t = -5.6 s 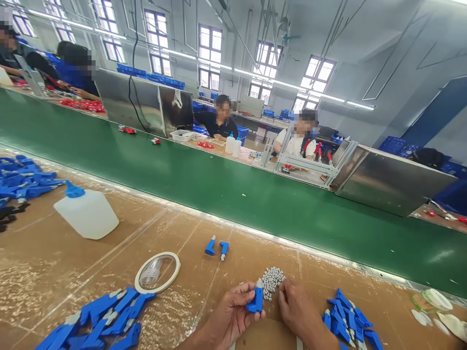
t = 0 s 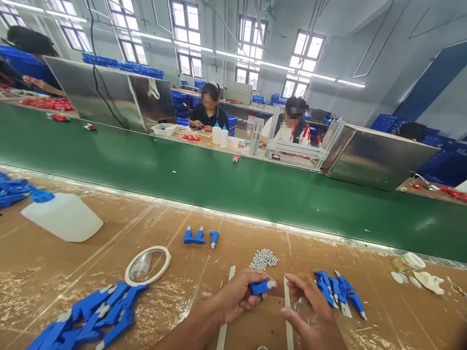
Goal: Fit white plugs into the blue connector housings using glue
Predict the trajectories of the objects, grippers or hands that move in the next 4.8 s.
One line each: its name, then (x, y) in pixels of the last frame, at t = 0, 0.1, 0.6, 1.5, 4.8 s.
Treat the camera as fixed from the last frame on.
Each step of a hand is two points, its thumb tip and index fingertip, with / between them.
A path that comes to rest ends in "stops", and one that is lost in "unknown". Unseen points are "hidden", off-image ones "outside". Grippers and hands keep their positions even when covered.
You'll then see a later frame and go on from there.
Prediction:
blue connector housing with white tip: (260, 287) (255, 278) (249, 280) (260, 283) (261, 298)
left hand: (270, 276)/(272, 287) (262, 267)/(268, 277) (255, 274)/(260, 276) (265, 282)/(267, 277) (264, 288)/(268, 291)
right hand: (280, 311)/(276, 291) (279, 332)/(275, 315) outside outside unknown

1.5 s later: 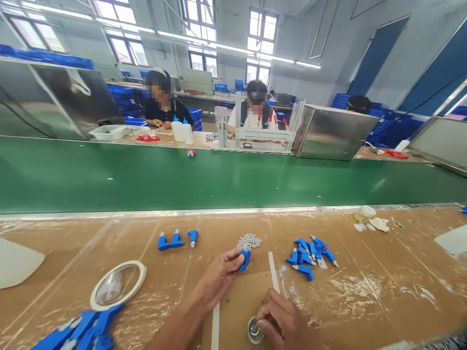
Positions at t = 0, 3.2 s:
blue connector housing with white tip: (244, 260) (248, 272)
left hand: (248, 257)/(251, 254) (250, 263)/(254, 265)

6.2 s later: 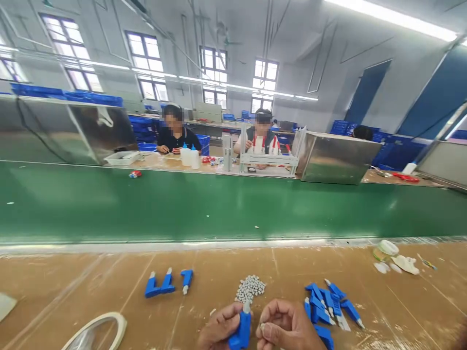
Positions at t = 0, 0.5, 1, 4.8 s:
blue connector housing with white tip: (242, 329) (250, 335) (251, 335) (256, 339)
left hand: (240, 316)/(245, 315) (247, 324)/(254, 327) (248, 321)/(253, 327) (254, 335)/(257, 343)

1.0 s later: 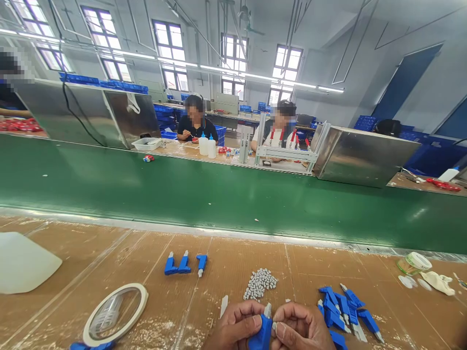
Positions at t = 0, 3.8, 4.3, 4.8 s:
blue connector housing with white tip: (263, 331) (268, 336) (205, 292) (161, 262)
left hand: (262, 317)/(266, 323) (268, 333)/(269, 340) unknown

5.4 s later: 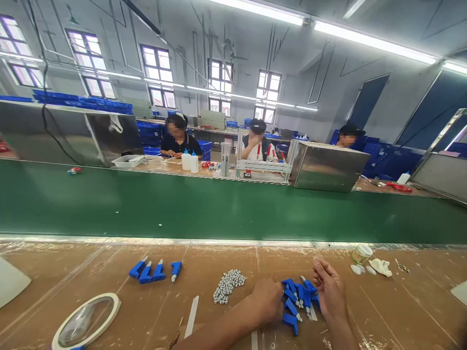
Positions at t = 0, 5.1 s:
left hand: (281, 313)/(281, 301) (218, 332)/(225, 342)

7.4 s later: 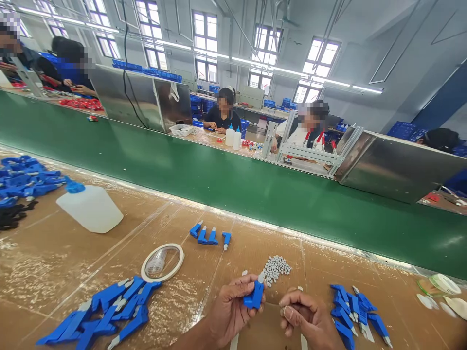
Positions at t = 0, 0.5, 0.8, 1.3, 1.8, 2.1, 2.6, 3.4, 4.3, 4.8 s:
blue connector housing with white tip: (255, 295) (262, 302) (266, 307) (268, 310) (268, 314) (269, 325) (268, 311) (253, 308) (253, 297) (202, 227)
small white plug: (282, 311) (279, 304) (278, 304) (277, 304) hidden hidden hidden (255, 312) (254, 299) hidden
left hand: (257, 283)/(262, 286) (265, 290)/(267, 295) (268, 297)/(272, 301) (268, 303)/(271, 304) (271, 308)/(276, 309) (270, 313)/(274, 319) (271, 306)/(275, 311) (256, 303)/(266, 301) (256, 299)/(264, 288) (204, 220)/(210, 220)
right hand: (284, 309)/(279, 311) (282, 298)/(276, 308) (281, 298)/(276, 308) (279, 302)/(273, 310) (277, 304)/(274, 316) (279, 314)/(277, 313) (281, 304)/(276, 303) (287, 301)/(278, 299) (286, 296)/(279, 299) (288, 297)/(281, 298)

